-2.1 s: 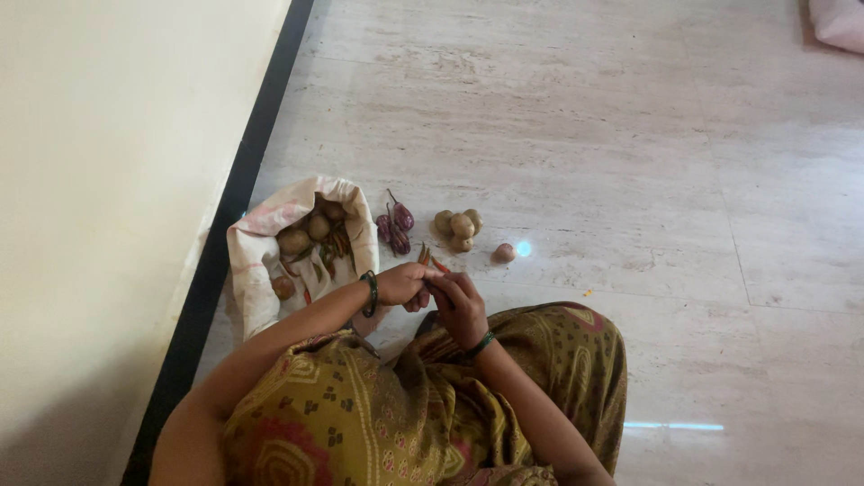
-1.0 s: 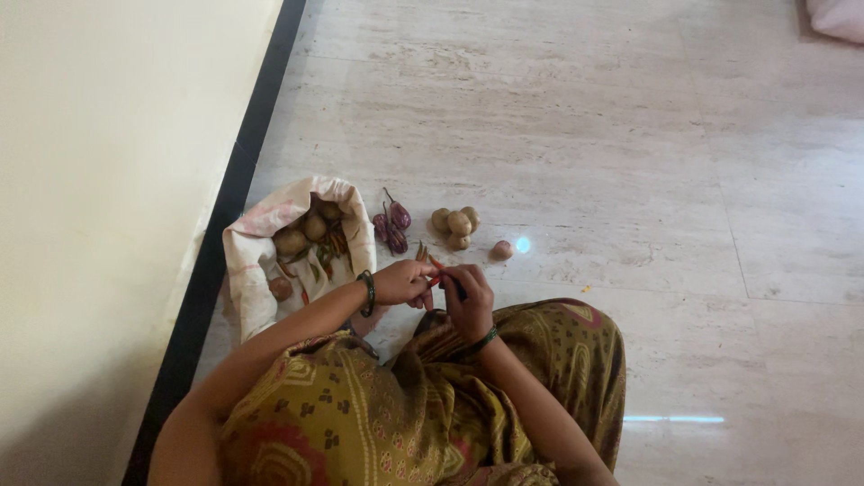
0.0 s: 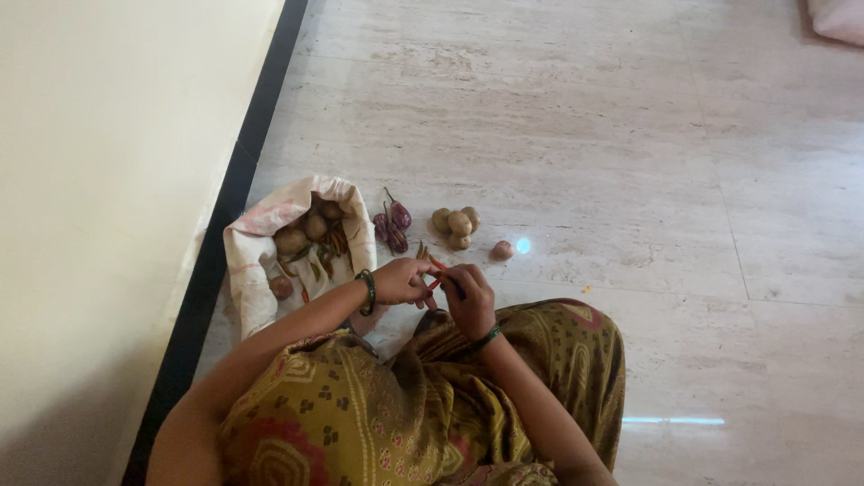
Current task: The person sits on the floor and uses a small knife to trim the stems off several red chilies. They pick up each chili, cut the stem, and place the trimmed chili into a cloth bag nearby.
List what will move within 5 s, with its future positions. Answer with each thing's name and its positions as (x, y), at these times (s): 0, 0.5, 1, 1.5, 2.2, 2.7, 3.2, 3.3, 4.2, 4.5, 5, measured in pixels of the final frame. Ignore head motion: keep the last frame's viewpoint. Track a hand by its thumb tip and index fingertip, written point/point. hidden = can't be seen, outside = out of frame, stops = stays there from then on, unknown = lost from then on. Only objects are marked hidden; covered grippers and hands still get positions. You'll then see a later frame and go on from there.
red chili: (433, 285) (436, 281) hidden hidden hidden (432, 274) (437, 271) (438, 267) (438, 266) (431, 273) (433, 274)
left hand: (433, 294)/(444, 277) (432, 292)/(443, 275) (426, 289)/(442, 276) (426, 286)/(442, 277) (426, 278)/(450, 265) (427, 274)/(448, 265) (431, 272)/(447, 269) (428, 268)/(443, 263) (427, 272)/(440, 262) (433, 278)/(443, 268) (432, 280)/(440, 268)

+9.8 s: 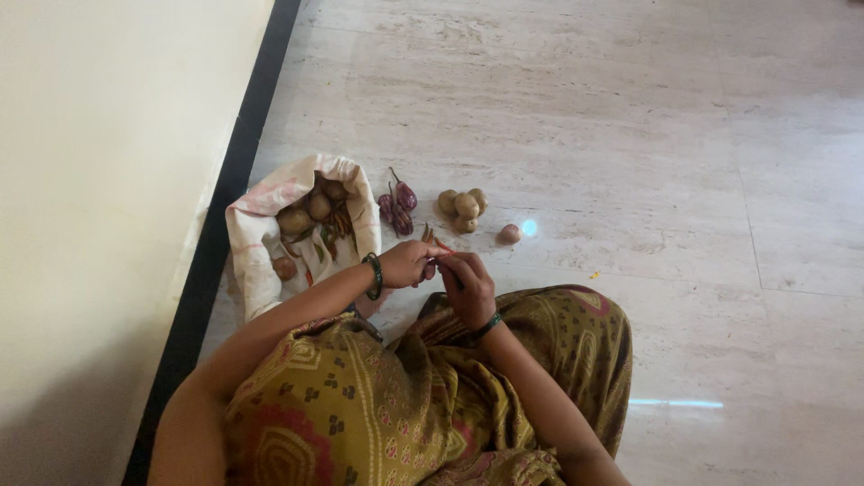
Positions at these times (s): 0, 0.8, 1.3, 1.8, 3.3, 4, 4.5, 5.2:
red chili: hidden (441, 257) (449, 264) (465, 260) (465, 260) (465, 260) hidden hidden
green chili: hidden hidden hidden hidden (374, 223) (452, 239) (490, 260) (437, 266)
small dark blue cloth: (450, 273) (469, 275) hidden hidden (468, 280) (500, 259) (518, 259) (463, 271)
left hand: (422, 263)/(451, 253) (430, 250)/(435, 243) (386, 205)/(383, 195) (347, 245)/(346, 224) (376, 234)/(384, 222) (435, 248)/(451, 234) (474, 250)/(496, 245) (427, 262)/(451, 246)
right hand: (444, 268)/(445, 261) (452, 260)/(450, 258) (455, 263)/(462, 264) (454, 276)/(458, 273) (472, 277)/(462, 266) (495, 251)/(496, 240) (514, 255)/(515, 243) (460, 268)/(460, 254)

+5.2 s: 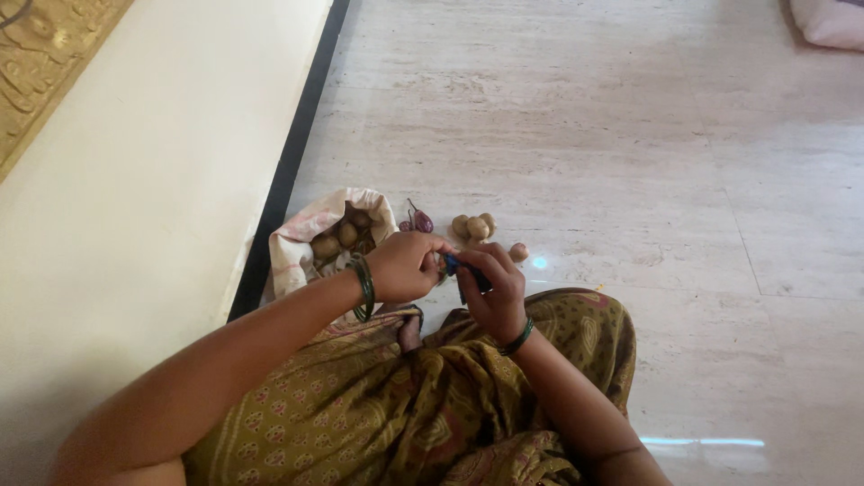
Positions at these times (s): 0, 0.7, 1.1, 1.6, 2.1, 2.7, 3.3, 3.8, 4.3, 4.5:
green chili: (443, 269) (426, 279) (418, 284) hidden hidden hidden (455, 268) stops
small dark blue cloth: (464, 269) (442, 268) (443, 280) (448, 265) (462, 261) (444, 268) (469, 255) (452, 261) (444, 260) (464, 252)
left hand: (434, 265)/(454, 251) (416, 269)/(431, 256) (411, 287)/(426, 267) (434, 271)/(437, 250) (452, 267)/(453, 246) (438, 278)/(442, 254) (449, 278)/(455, 256) (445, 271)/(453, 254) stops
right hand: (462, 267)/(461, 254) (443, 267)/(441, 254) (440, 279)/(438, 267) (449, 263)/(446, 251) (465, 262)/(463, 250) (450, 269)/(448, 260) (469, 252)/(468, 244) (457, 260)/(454, 250) (452, 261)/(448, 253) (465, 250)/(464, 241)

